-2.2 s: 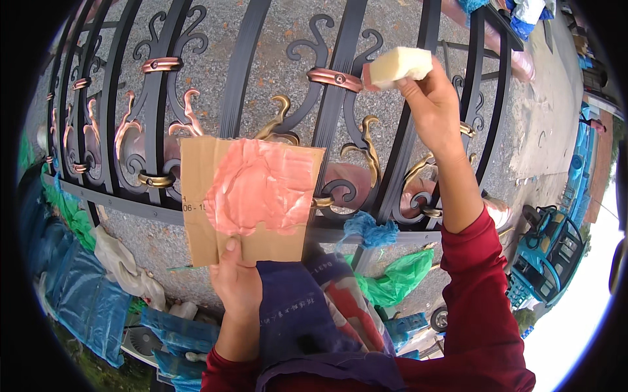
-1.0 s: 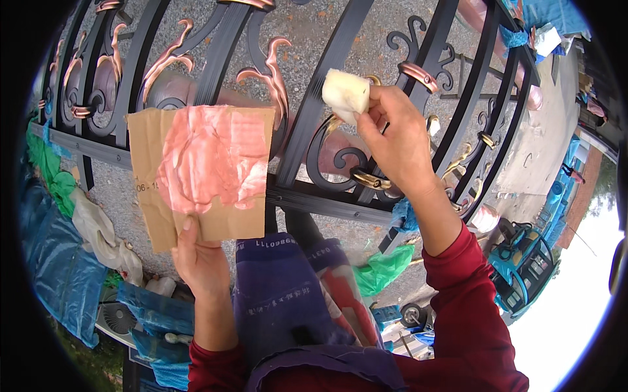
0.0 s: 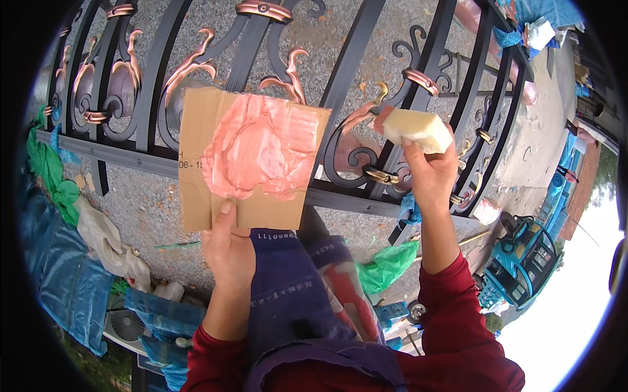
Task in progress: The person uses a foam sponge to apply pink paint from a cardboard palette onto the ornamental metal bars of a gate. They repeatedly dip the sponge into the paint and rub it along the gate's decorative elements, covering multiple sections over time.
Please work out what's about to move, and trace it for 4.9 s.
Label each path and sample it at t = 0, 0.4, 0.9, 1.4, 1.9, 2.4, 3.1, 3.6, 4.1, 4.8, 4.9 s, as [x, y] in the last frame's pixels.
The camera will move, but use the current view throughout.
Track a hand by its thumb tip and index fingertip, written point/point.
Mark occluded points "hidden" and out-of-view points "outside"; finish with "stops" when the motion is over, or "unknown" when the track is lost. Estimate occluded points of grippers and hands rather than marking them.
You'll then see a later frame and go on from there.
left hand: [229, 205]/[223, 176] [292, 194]/[283, 168] [304, 208]/[289, 184] [278, 247]/[260, 224] unknown
right hand: [402, 145]/[412, 130] [376, 180]/[382, 156] [389, 174]/[386, 154] [386, 86]/[377, 71] [396, 64]/[384, 48] [396, 66]/[386, 51] [393, 57]/[384, 41] [393, 62]/[379, 47] [367, 118]/[352, 120] [378, 115]/[362, 115] [381, 117]/[365, 117]

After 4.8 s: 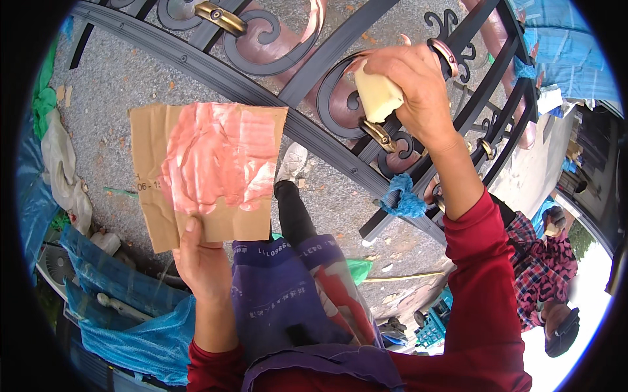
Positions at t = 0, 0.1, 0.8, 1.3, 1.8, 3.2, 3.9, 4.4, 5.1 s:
left hand: [188, 223]/[175, 193] [187, 222]/[175, 193] [188, 218]/[179, 188] [216, 199]/[209, 170] [272, 175]/[267, 154] [219, 209]/[209, 178] [213, 209]/[202, 178] [209, 205]/[198, 177] [208, 208]/[198, 178]
right hand: [386, 86]/[368, 74] [388, 88]/[372, 76] [410, 70]/[392, 59] [419, 99]/[418, 72] [378, 139]/[366, 127] [405, 73]/[389, 62] [386, 60]/[383, 43] [385, 53]/[391, 42] [369, 65]/[383, 55]

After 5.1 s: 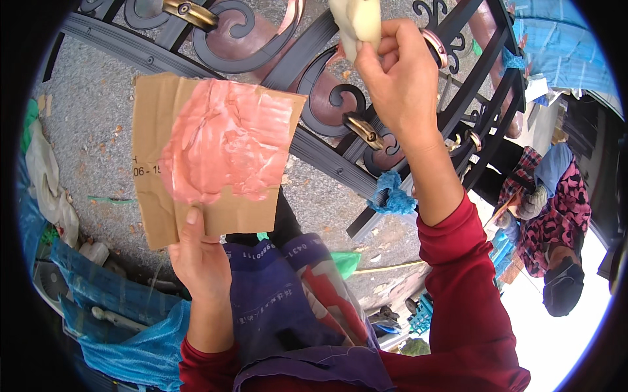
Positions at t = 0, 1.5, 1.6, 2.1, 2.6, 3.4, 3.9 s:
left hand: [187, 216]/[175, 183] [181, 230]/[170, 197] [181, 230]/[171, 197] [182, 231]/[172, 198] [205, 214]/[197, 179] [303, 203]/[290, 173] [212, 224]/[200, 191]
right hand: [360, 49]/[374, 38] [410, 73]/[398, 59] [416, 69]/[403, 55] [421, 76]/[411, 62] [436, 121]/[443, 93] [391, 178]/[393, 156] [431, 144]/[426, 123]

